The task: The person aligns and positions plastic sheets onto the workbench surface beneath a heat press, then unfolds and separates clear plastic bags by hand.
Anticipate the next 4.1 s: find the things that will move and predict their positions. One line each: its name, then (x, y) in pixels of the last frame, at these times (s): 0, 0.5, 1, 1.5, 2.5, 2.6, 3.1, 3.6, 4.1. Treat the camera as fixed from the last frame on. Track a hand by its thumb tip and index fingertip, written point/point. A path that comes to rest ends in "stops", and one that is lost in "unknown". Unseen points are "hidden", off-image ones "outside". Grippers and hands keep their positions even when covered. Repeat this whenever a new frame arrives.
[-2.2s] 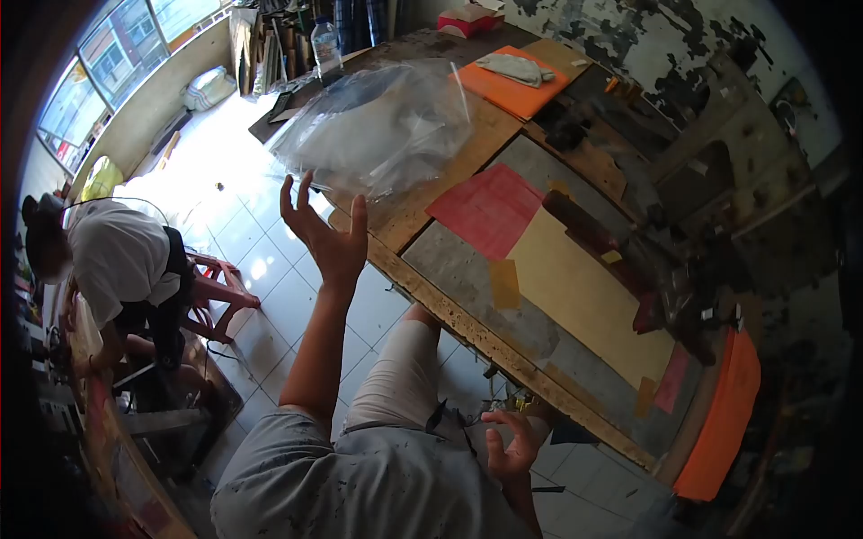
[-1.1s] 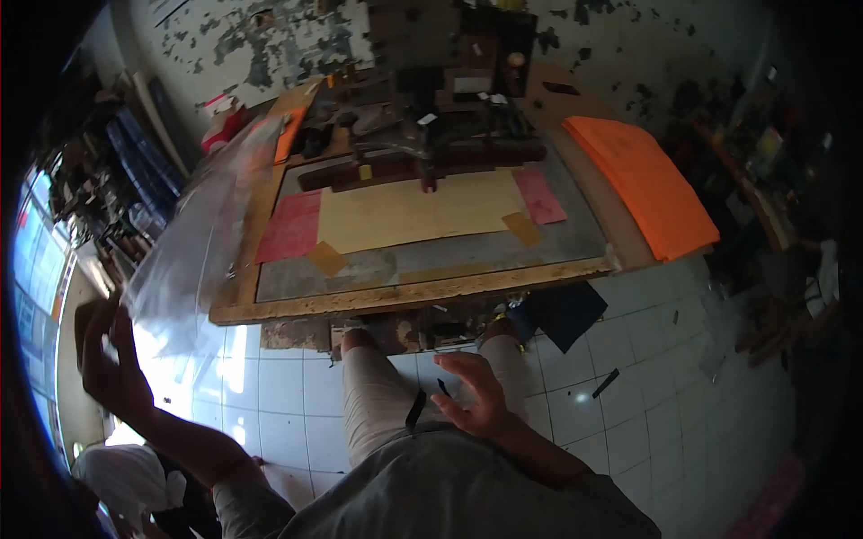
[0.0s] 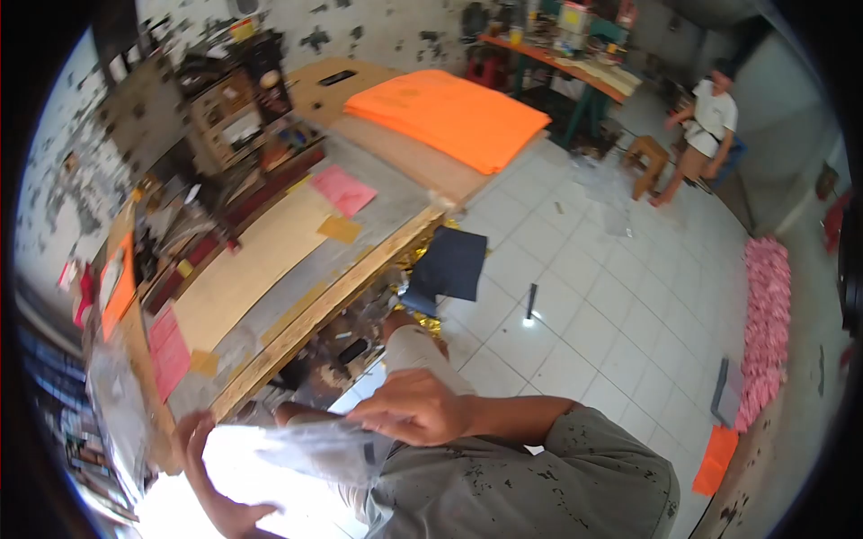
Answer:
clear plastic sheet: (317, 449) (266, 391) (260, 457) (265, 482) (303, 454) (278, 450) (226, 428) (252, 416) (322, 374)
left hand: (286, 496)/(206, 424) (203, 400)/(205, 382) (195, 423)/(204, 420) (202, 460)/(192, 445) (215, 485)/(242, 510) (208, 495)/(239, 507) (207, 498)/(221, 496) (195, 479)/(217, 490) (246, 400)/(279, 410)
right hand: (370, 430)/(357, 416) (319, 269)/(316, 264) (321, 325)/(316, 291) (331, 332)/(343, 328) (447, 328)/(443, 329) (425, 325)/(421, 328) (319, 295)/(317, 302) (397, 295)/(391, 299) (404, 380)/(378, 348)

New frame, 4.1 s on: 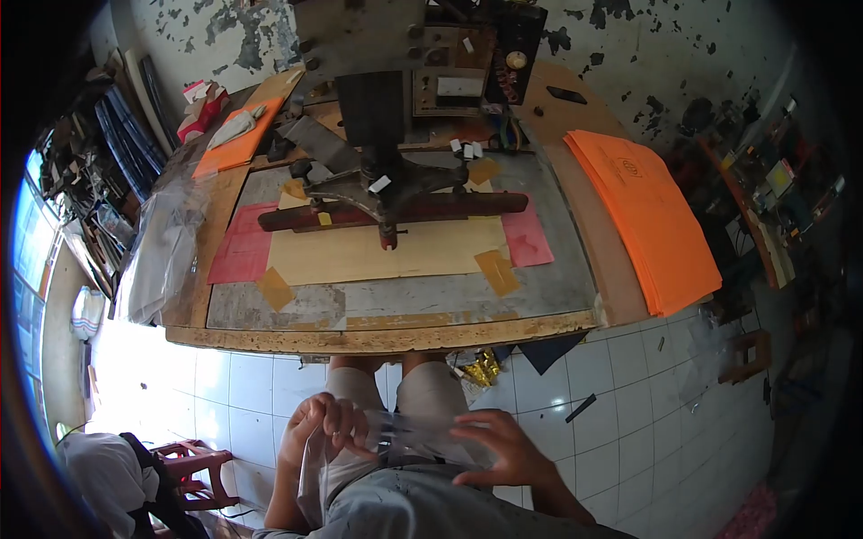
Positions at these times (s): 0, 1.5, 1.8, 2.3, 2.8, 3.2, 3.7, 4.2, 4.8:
clear plastic sheet: (398, 442) (401, 442) (412, 437) (402, 409) (400, 409) (396, 343) (384, 311) (377, 301) (384, 301)
left hand: (301, 402)/(328, 428) (405, 407)/(414, 381) (409, 404)/(406, 368) (320, 386)/(323, 376) (309, 378)/(312, 367) (312, 291)/(308, 284) (317, 262)/(316, 257) (336, 291)/(323, 257) (336, 293)/(325, 260)
right hand: (456, 469)/(458, 432) (431, 408)/(428, 377) (436, 378)/(439, 360) (486, 331)/(482, 321) (486, 329)/(481, 322) (476, 263)/(479, 265) (457, 241)/(461, 237) (445, 275)/(451, 246) (450, 288)/(453, 242)

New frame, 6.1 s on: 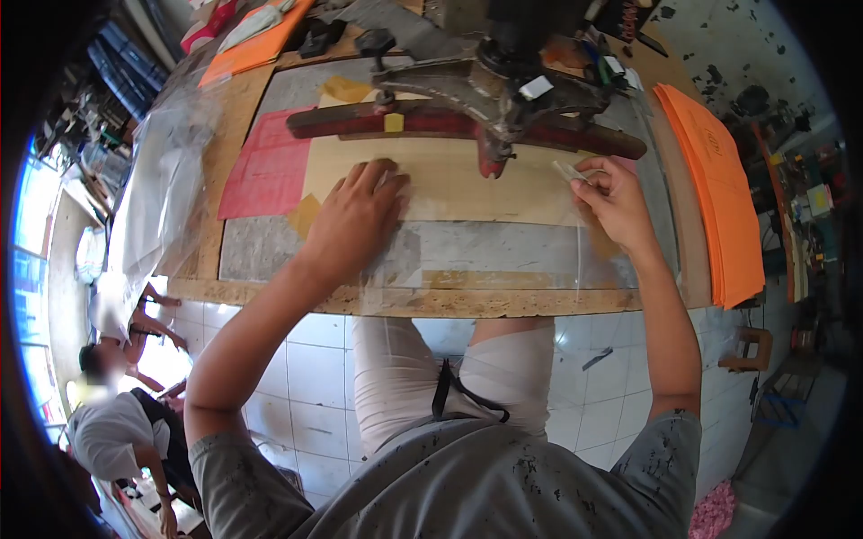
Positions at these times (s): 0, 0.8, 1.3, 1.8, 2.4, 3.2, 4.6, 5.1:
clear plastic sheet: (479, 256) (484, 277) (478, 276) (474, 290) (491, 290) (486, 251) (491, 244) (485, 237)
left hand: (398, 204)/(401, 175) (398, 202)/(383, 162) (362, 231)/(370, 214) (347, 256)/(356, 230) (342, 234)/(350, 215) (384, 180)/(387, 170) (391, 173)/(392, 163) (391, 171)/(388, 156)
right hand: (573, 183)/(577, 174) (611, 204)/(607, 193) (609, 221)/(604, 214) (630, 234)/(627, 223) (634, 233)/(623, 226) (578, 183)/(575, 176) (588, 181)/(577, 162) (589, 181)/(575, 160)

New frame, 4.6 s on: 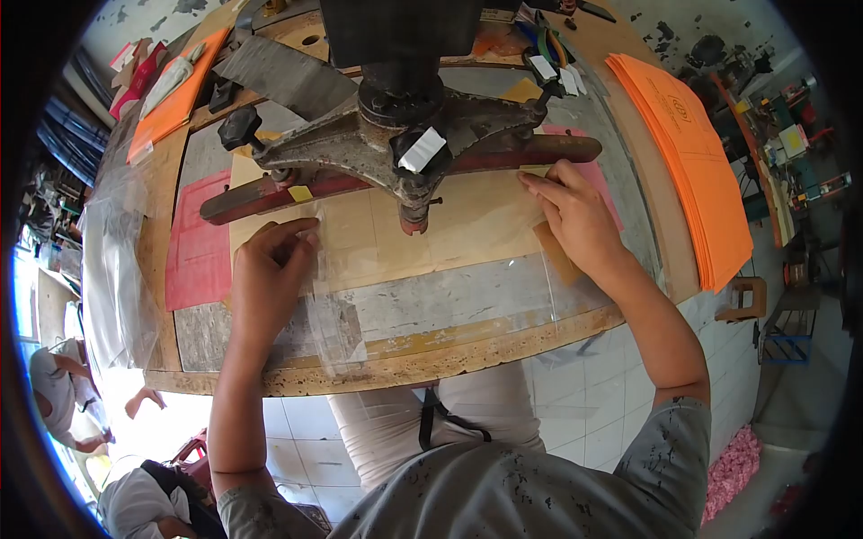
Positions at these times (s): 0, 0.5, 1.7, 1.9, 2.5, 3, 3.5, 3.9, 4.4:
clear plastic sheet: (434, 299) (435, 292) (434, 289) (434, 290) (431, 288) (435, 292) (429, 289) (430, 288) (433, 280)

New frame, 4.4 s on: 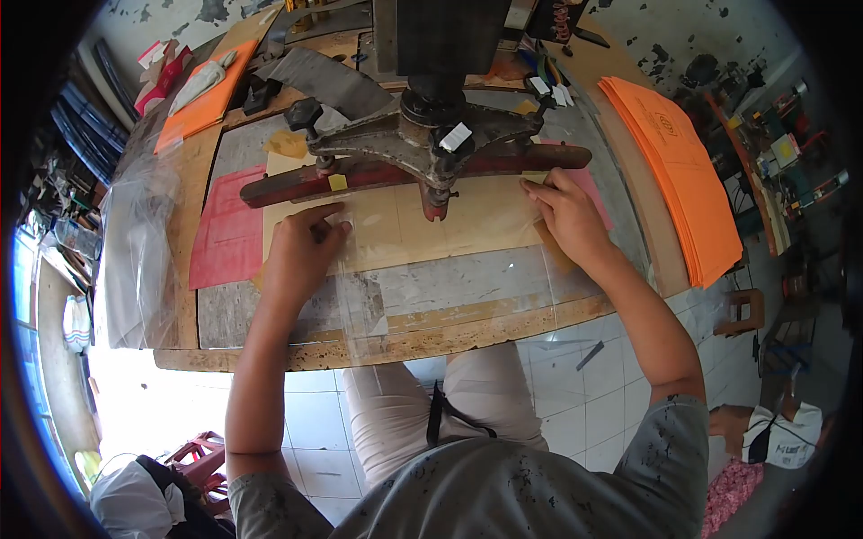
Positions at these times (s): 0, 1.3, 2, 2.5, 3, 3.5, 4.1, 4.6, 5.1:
left hand: (345, 229)/(336, 211) (321, 285)/(321, 262) (282, 328)/(276, 315) (270, 330)/(265, 326) (268, 334)/(263, 332) (274, 333)/(260, 333) (277, 336)/(260, 334) (281, 340)/(263, 336) (286, 349)/(262, 344)
right hand: (539, 200)/(524, 185) (574, 266)/(570, 239) (648, 345)/(655, 315) (670, 313)/(675, 282) stops

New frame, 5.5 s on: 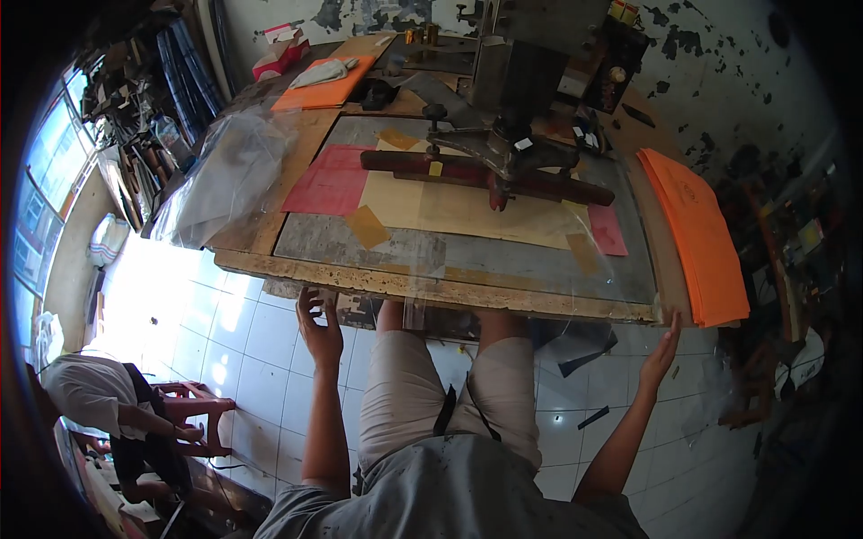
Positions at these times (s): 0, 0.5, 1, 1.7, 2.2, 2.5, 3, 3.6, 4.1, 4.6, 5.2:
left hand: (328, 302)/(304, 285) (386, 250)/(378, 232) (438, 235)/(432, 216) (439, 230)/(434, 208) (438, 230)/(434, 208) (407, 247)/(406, 215) (334, 294)/(300, 278) (311, 278)/(327, 271) (327, 281)/(320, 275) (310, 273)/(329, 266) (332, 281)/(323, 281)
right hand: (672, 331)/(676, 310) (612, 272)/(621, 251) (585, 261)/(597, 236) (552, 240)/(566, 213) (552, 240)/(565, 214) (590, 258)/(596, 233) (667, 320)/(668, 300) stops

